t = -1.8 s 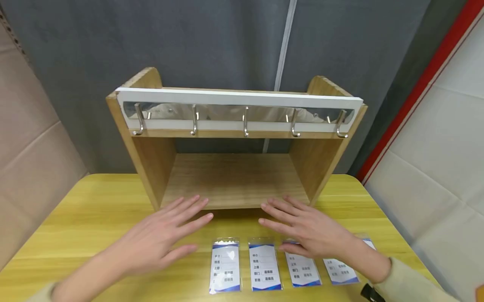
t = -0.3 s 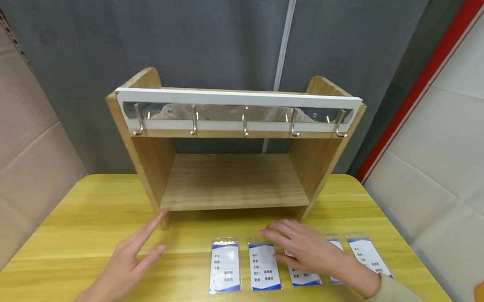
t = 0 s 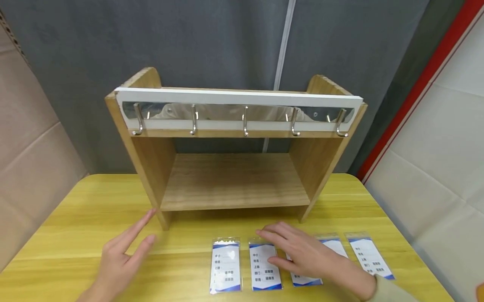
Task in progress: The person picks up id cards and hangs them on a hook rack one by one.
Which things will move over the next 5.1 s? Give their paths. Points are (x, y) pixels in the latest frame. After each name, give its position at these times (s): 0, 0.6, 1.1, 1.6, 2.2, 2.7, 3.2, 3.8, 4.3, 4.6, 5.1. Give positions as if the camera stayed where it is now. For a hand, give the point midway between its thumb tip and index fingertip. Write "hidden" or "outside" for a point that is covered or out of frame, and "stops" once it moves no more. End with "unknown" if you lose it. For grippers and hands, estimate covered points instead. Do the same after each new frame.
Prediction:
left hand: (149, 226) (147, 215) (152, 201) (157, 193) (158, 194) (156, 196) stops
right hand: (261, 250) (255, 252) (244, 257) (239, 253) (236, 246) (235, 243) (233, 245) (233, 247) (233, 249) stops

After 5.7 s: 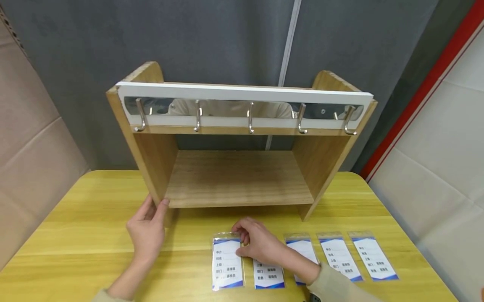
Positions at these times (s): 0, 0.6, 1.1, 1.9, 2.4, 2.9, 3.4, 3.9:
white and blue ID card in clear sleeve: (228, 262) (227, 262) (226, 258) (227, 253) (228, 251) (229, 244) (228, 233) (227, 221)
right hand: (233, 246) (232, 240) (232, 236) (235, 232) (235, 231) (238, 227) (239, 217) (241, 206)

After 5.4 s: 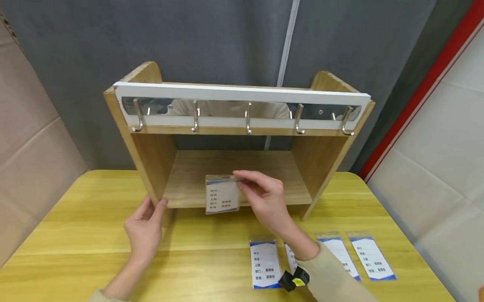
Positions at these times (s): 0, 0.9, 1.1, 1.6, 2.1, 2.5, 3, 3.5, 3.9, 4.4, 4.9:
white and blue ID card in clear sleeve: (222, 194) (213, 181) (208, 177) (207, 168) (197, 165) (188, 161) (175, 159) (160, 160) (148, 155) (141, 153) (138, 154)
right hand: (235, 182) (226, 169) (222, 165) (220, 156) (210, 150) (200, 146) (186, 144) (169, 143) (158, 137) (151, 136) (149, 133)

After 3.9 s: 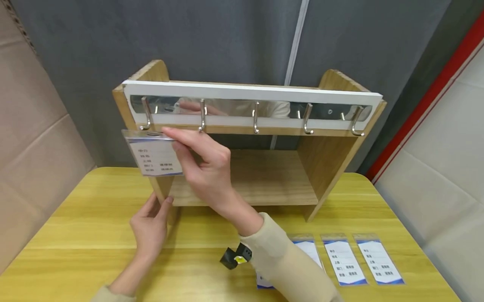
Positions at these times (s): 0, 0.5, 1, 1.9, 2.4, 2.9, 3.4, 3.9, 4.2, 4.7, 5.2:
right hand: (166, 136) (158, 134) (156, 132) (155, 131) (159, 129) (170, 136) (204, 170) (239, 200) (251, 210) (270, 226) (273, 235)

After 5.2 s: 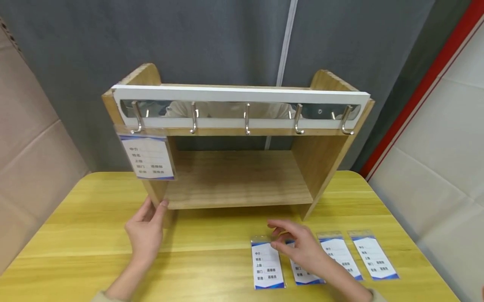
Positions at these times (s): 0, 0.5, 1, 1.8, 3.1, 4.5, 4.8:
right hand: (269, 236) (271, 239) (271, 244) (270, 247) stops

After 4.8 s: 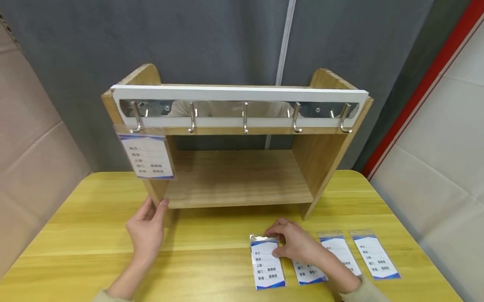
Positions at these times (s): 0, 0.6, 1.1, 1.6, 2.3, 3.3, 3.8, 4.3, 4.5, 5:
white and blue ID card in clear sleeve: (267, 263) (267, 260) (263, 255) (258, 253) (252, 244) (236, 227) (227, 216) (222, 200) (220, 196) (215, 184)
right hand: (267, 247) (267, 240) (264, 235) (262, 233) (257, 228) (243, 211) (235, 200) (230, 186) (228, 182) (225, 171)

